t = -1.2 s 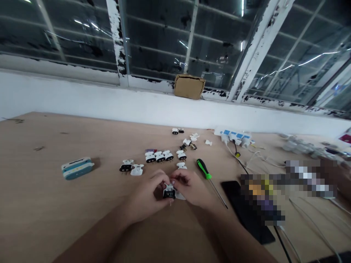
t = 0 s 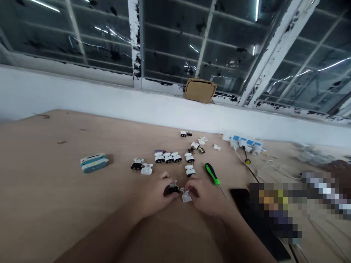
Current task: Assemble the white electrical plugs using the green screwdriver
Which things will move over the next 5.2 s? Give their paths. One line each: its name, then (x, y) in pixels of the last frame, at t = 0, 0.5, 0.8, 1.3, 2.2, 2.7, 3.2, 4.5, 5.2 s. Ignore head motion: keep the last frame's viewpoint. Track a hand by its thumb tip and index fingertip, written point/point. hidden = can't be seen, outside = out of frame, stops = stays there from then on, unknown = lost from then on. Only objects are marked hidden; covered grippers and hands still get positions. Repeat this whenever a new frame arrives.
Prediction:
white and black plug body: (173, 188) (172, 188) (172, 189) (173, 191) (173, 193) (173, 193) (173, 192) (178, 195) (178, 198)
white plug cover: (186, 196) (188, 193) (189, 196) (187, 197) (188, 195) (187, 195) (188, 197) (178, 192) (178, 195)
left hand: (176, 193)/(174, 189) (176, 194)/(175, 189) (175, 194)/(175, 190) (175, 198)/(174, 192) (176, 199)/(169, 195) (176, 200)/(170, 194) (176, 200)/(174, 189) (179, 201)/(179, 193) (180, 206)/(179, 194)
right hand: (192, 193)/(185, 193) (185, 196)/(184, 196) (189, 201)/(185, 199) (193, 195)/(189, 194) (185, 203)/(187, 198) (186, 196)/(189, 197) (192, 206)/(192, 202) (194, 184)/(190, 188) (191, 190)/(189, 193)

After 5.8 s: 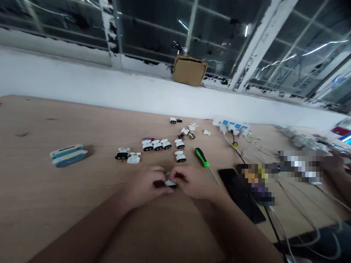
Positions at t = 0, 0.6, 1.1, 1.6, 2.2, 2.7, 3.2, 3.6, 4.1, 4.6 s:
green and black screwdriver: (205, 162) (205, 162) (205, 162) (205, 162) (205, 162) (202, 161) (196, 148) (196, 149) (190, 153) (191, 159)
left hand: (173, 190)/(169, 190) (174, 191)/(172, 188) (174, 192)/(171, 188) (173, 191)/(171, 187) (174, 191)/(172, 188) (175, 191)/(175, 188) stops
right hand: (178, 179)/(172, 182) (179, 178)/(172, 182) (175, 181)/(171, 183) (175, 186)/(171, 189) (187, 167)/(185, 172) (203, 161)/(204, 161) (198, 147)/(198, 143) (200, 148)/(199, 142) (194, 154)/(191, 146) (185, 162)/(194, 139)

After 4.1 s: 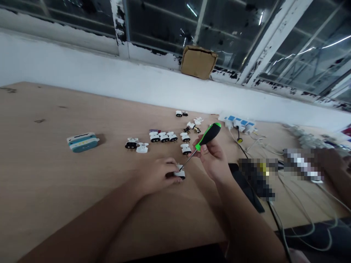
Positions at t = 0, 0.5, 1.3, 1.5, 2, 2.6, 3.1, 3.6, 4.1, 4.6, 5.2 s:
green and black screwdriver: (202, 142) (203, 147) (181, 141) (176, 131) (173, 117) (180, 118) (182, 118) (173, 124) (172, 125) (175, 129) (174, 129)
white and black plug body: (180, 174) (180, 174) (175, 172) (172, 168) (167, 161) stops
white plug cover: (180, 172) (180, 172) (175, 169) (172, 166) (167, 159) stops
left hand: (181, 180)/(180, 177) (180, 178)/(180, 175) (176, 174)/(174, 173) (172, 170)/(171, 170) (166, 164)/(166, 154) (167, 163)/(167, 157) stops
right hand: (201, 145)/(198, 138) (193, 152)/(202, 131) (195, 132)/(185, 123) (182, 126)/(180, 120) (181, 120)/(171, 111) (190, 119)/(173, 109) (182, 120)/(187, 113) (187, 123)/(170, 108) (183, 120)/(178, 114) (183, 123)/(181, 122) (177, 122)/(175, 121)

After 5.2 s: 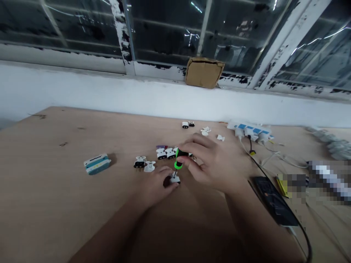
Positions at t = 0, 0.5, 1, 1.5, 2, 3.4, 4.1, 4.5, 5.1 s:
green and black screwdriver: (179, 163) (181, 167) (181, 163) (218, 170) (220, 167) stops
white and black plug body: (175, 180) (175, 181) (174, 178) (184, 167) stops
white plug cover: (175, 178) (175, 180) (174, 177) (185, 165) stops
white and black plug body: (140, 162) (140, 162) (140, 162) (140, 162) hidden (180, 195) (179, 195) (183, 199) (183, 199)
white plug cover: (150, 167) (150, 167) (150, 167) (150, 167) (148, 168) (199, 190) (198, 191) (198, 191) (197, 197)
left hand: (175, 182)/(175, 177) (174, 183)/(175, 178) (173, 181)/(174, 176) (178, 167)/(177, 168) (149, 171)/(152, 159) (174, 203)/(183, 186) (174, 201)/(178, 190) (178, 200)/(187, 197) (182, 203)/(185, 195)
right hand: (182, 155)/(179, 154) (193, 160)/(183, 163) (191, 154)/(185, 146) (214, 150)/(213, 148) (211, 150)/(211, 144) (200, 193)/(201, 190) (190, 192)/(189, 193) (189, 192)/(187, 193) (190, 183)/(187, 181)

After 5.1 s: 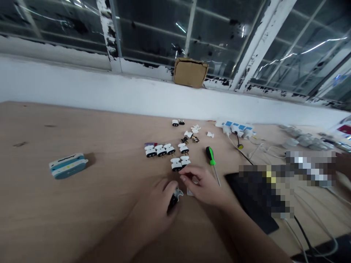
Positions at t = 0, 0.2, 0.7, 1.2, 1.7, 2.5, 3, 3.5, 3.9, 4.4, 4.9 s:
white and black plug body: (175, 197) (172, 186) (172, 185) (173, 186) (176, 193) (169, 184) (169, 185) (170, 185) (169, 185) stops
left hand: (175, 203)/(178, 193) (171, 193)/(175, 182) (169, 190)/(171, 178) (170, 191)/(170, 181) (179, 191)/(176, 179) (172, 179)/(170, 174) stops
right hand: (183, 178)/(180, 177) (183, 176)/(183, 177) (181, 180)/(181, 181) (180, 182)/(182, 182) (178, 187)/(181, 180) (192, 188)/(192, 188) (193, 189)/(191, 190) (194, 191)/(192, 190) (193, 192)/(192, 191) (192, 180)/(192, 181) (185, 207)/(185, 195)

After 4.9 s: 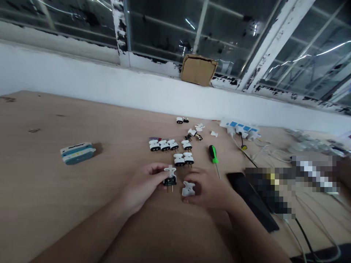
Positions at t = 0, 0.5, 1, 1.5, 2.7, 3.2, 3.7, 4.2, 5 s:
white and black plug body: (170, 177) (173, 179) (177, 181) (172, 181) (170, 176) (177, 182) (176, 181) (179, 184) (179, 185)
white plug cover: (188, 189) (186, 176) (177, 177) (173, 178) (170, 173) (177, 179) (177, 178) (179, 181) (179, 182)
right hand: (185, 201)/(186, 189) (188, 187)/(189, 170) (183, 186)/(180, 169) (196, 172)/(197, 176) (198, 174)/(195, 177) (183, 179)/(183, 184) (180, 182)/(182, 180) (183, 182)/(183, 176) (182, 185)/(182, 177)

